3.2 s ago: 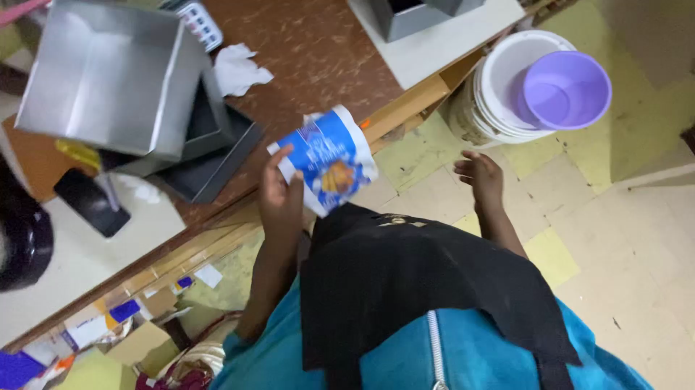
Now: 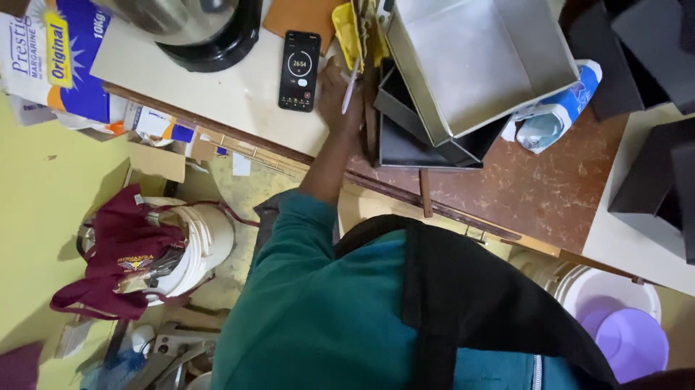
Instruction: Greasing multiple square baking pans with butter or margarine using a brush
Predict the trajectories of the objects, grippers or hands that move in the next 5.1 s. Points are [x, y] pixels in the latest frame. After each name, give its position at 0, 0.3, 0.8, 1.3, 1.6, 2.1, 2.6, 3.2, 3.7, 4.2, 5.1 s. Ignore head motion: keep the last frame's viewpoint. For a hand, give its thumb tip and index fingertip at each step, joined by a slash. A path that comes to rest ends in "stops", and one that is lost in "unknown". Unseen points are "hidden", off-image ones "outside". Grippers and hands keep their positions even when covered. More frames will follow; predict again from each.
long wooden spoon: [368, 70] [368, 74] [366, 58] [355, 64] [466, 68] outside outside outside outside hidden hidden
yellow margarine tub: [354, 36] [354, 36] [354, 36] [354, 36] [354, 36] [354, 36] [358, 28] [340, 40] [316, 65] [563, 224] [624, 212]
pastry brush with pale handle: [353, 78] [353, 78] [353, 78] [353, 78] [353, 78] [353, 78] [345, 67] [318, 76] [297, 100] [553, 248] outside
stack of grey square pans: [657, 179] [657, 179] [657, 179] [657, 179] [657, 179] [657, 179] [657, 179] [657, 179] [657, 179] outside [694, 209]
left hand: [344, 75]/[336, 63] [346, 77]/[339, 63] [375, 115]/[371, 115] [386, 168]/[378, 163] [440, 175]/[444, 142] [350, 104]/[348, 101] [345, 83]/[352, 89] [343, 83]/[317, 88] [267, 120]/[266, 121] [477, 251]/[479, 235] [552, 231]/[542, 225]
right hand: outside/[688, 324] [622, 262]/[604, 248] [429, 195]/[421, 195] [389, 192]/[391, 159] [469, 125]/[462, 117] outside outside [617, 177]/[611, 190] outside/[692, 285] outside [615, 218]/[583, 218]

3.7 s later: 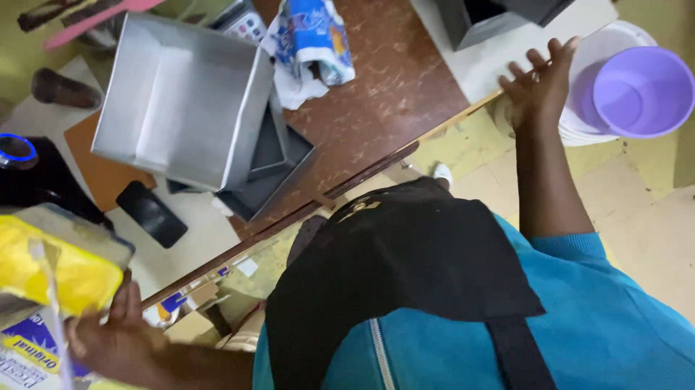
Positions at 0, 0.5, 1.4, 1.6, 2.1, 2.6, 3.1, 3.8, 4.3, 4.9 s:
yellow margarine tub: [60, 262] [354, 148] [443, 46] [442, 47] [447, 46] [445, 45] [442, 38] [434, 37] [407, 34] [407, 34]
pastry brush with pale handle: [54, 309] [339, 190] [487, 20] [488, 15] [480, 16] [473, 22] [464, 49] [507, 31] outside outside
stack of grey square pans: [500, 16] outside outside outside outside outside outside outside outside outside
left hand: [96, 310]/[97, 311] [342, 218]/[331, 206] [425, 111]/[417, 113] [430, 110]/[422, 103] [459, 99]/[407, 63] [456, 96]/[412, 56] [444, 82]/[409, 55] [450, 81]/[399, 55] [470, 73]/[430, 63] outside
right hand: [573, 46]/[544, 46] outside [403, 86]/[399, 101] [410, 95]/[402, 106] [508, 66]/[506, 43] [521, 56]/[519, 51] [527, 57]/[527, 70] [526, 51]/[539, 75] outside outside

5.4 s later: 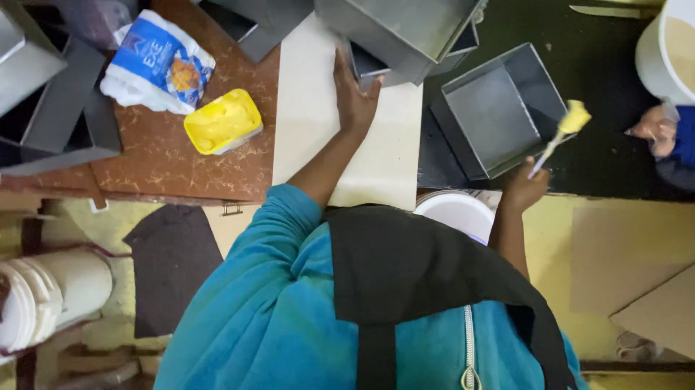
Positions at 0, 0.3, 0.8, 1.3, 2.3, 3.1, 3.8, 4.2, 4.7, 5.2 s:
yellow margarine tub: [223, 122] [223, 122] [223, 122] [223, 122] [223, 122] [223, 122] [223, 122] [223, 122] [246, 121] [221, 109]
pastry brush with pale handle: [558, 139] [589, 92] [519, 46] [528, 75] [561, 240] [397, 174] [363, 171] [355, 169] [209, 147] [363, 166]
dark square baking pan: [502, 112] [502, 112] [502, 112] [502, 112] [499, 171] [341, 169] [336, 171] [344, 168] stops
stack of grey square pans: [402, 38] [423, 27] [410, 28] [377, 32] [377, 32] hidden hidden hidden hidden hidden
stack of dark baking pans: [255, 22] [255, 22] [241, 3] [236, 41] stops
left hand: [381, 76]/[339, 48] [336, 70]/[319, 41] [281, 30]/[280, 40] [284, 47]/[264, 27] [347, 196]/[349, 165] [301, 181]/[291, 138] [303, 186]/[294, 146] [258, 176]/[193, 134] [247, 153]/[208, 119] [244, 175]/[225, 145]
right hand: [532, 157]/[528, 171] [534, 101]/[532, 95] [485, 44]/[487, 24] [498, 88]/[489, 92] [507, 244]/[508, 251] [405, 212]/[409, 224] [384, 204]/[380, 187] [380, 204]/[378, 191] [249, 187]/[235, 162] [381, 201]/[380, 189]

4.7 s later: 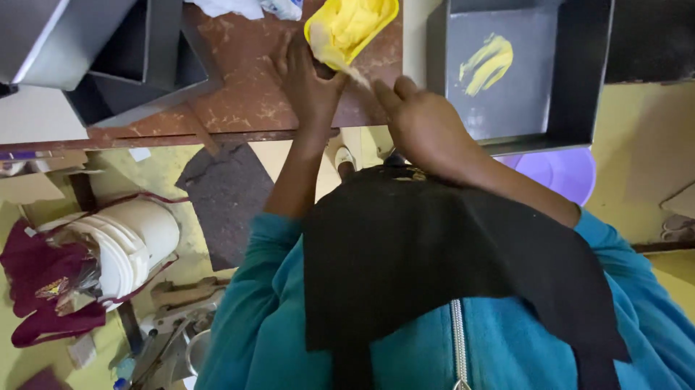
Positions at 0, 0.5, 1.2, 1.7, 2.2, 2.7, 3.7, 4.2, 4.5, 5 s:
yellow margarine tub: [352, 27] [340, 13] stops
pastry brush with pale handle: [347, 67] [540, 68] [533, 60] [470, 78] [533, 29] [467, 76] [495, 53] [507, 65] [484, 117] [512, 69]
dark square baking pan: [519, 74] [519, 74] [507, 69] [517, 65] [504, 74] [509, 97] [506, 97] [490, 87] [508, 100] [501, 86]
left hand: [348, 70]/[304, 30] [380, 99]/[358, 62] [447, 88]/[426, 42] [444, 88]/[431, 40] [439, 106]/[431, 51] [453, 44]/[465, 15] [421, 109]/[428, 62] [430, 78]/[415, 18] [422, 108]/[437, 60] [422, 88]/[429, 39]
right hand: [401, 113]/[382, 83] [571, 111]/[558, 96] [552, 99]/[532, 94] [476, 80]/[487, 89] [552, 58]/[539, 49] [486, 106]/[493, 119] [494, 73]/[509, 95] [536, 95]/[534, 106] [523, 118]/[520, 120] [531, 108]/[528, 113]

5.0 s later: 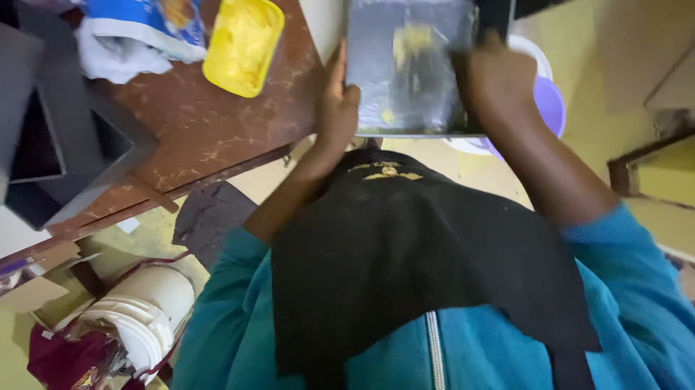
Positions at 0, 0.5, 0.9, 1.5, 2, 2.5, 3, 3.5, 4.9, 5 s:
pastry brush with pale handle: [432, 43] [395, 77] [366, 92] [436, 5] [432, 11] [381, 31] [359, 51] [411, 2] [435, 12] [394, 40]
dark square baking pan: [424, 65] [432, 65] [421, 56] [414, 64] [417, 67] [422, 54] [426, 55] [421, 68] [404, 64] [410, 59]
left hand: [354, 89]/[342, 43] [348, 81]/[346, 35] [352, 95]/[292, 60] [352, 100]/[313, 53] [350, 96]/[311, 49] [354, 92]/[315, 44] [354, 89]/[318, 39] [352, 37]/outside [342, 93]/[300, 47] [342, 92]/[301, 46]
right hand: [463, 75]/[463, 79] [440, 83]/[436, 89] [409, 99]/[418, 105] [449, 45]/[442, 35] [431, 59]/[428, 61] [408, 76]/[403, 65] [395, 90]/[389, 71] [434, 33]/[425, 39] [457, 49]/[449, 40] [432, 72]/[418, 52]

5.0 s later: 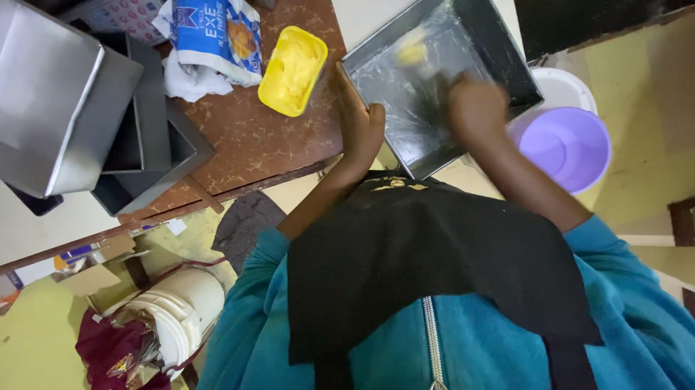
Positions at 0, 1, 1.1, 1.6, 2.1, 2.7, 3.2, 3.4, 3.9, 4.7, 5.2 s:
pastry brush with pale handle: [424, 65] [399, 63] [430, 52] [421, 41] [408, 72] [463, 33] [460, 30] [384, 79] [408, 70] [449, 31] [446, 26]
dark square baking pan: [437, 81] [443, 83] [441, 84] [451, 90] [437, 89] [435, 88] [439, 82] [438, 77] [447, 93] [431, 85] [432, 84]
left hand: [373, 110]/[339, 70] [376, 106]/[343, 63] [379, 106]/[353, 66] [387, 57]/[396, 29] [373, 119]/[334, 83] [374, 108]/[339, 64] [376, 110]/[338, 63] [374, 106]/[341, 62] [377, 95]/[365, 47] [368, 115]/[331, 85] [368, 110]/[331, 75]
right hand: [459, 94]/[446, 77] [428, 81]/[425, 100] [445, 90]/[439, 76] [443, 75]/[434, 81] [444, 95]/[437, 93] [481, 72]/[478, 47] [464, 77]/[457, 71] [420, 106]/[411, 87] [430, 94]/[421, 88] [460, 72]/[463, 73] [462, 64]/[463, 49]

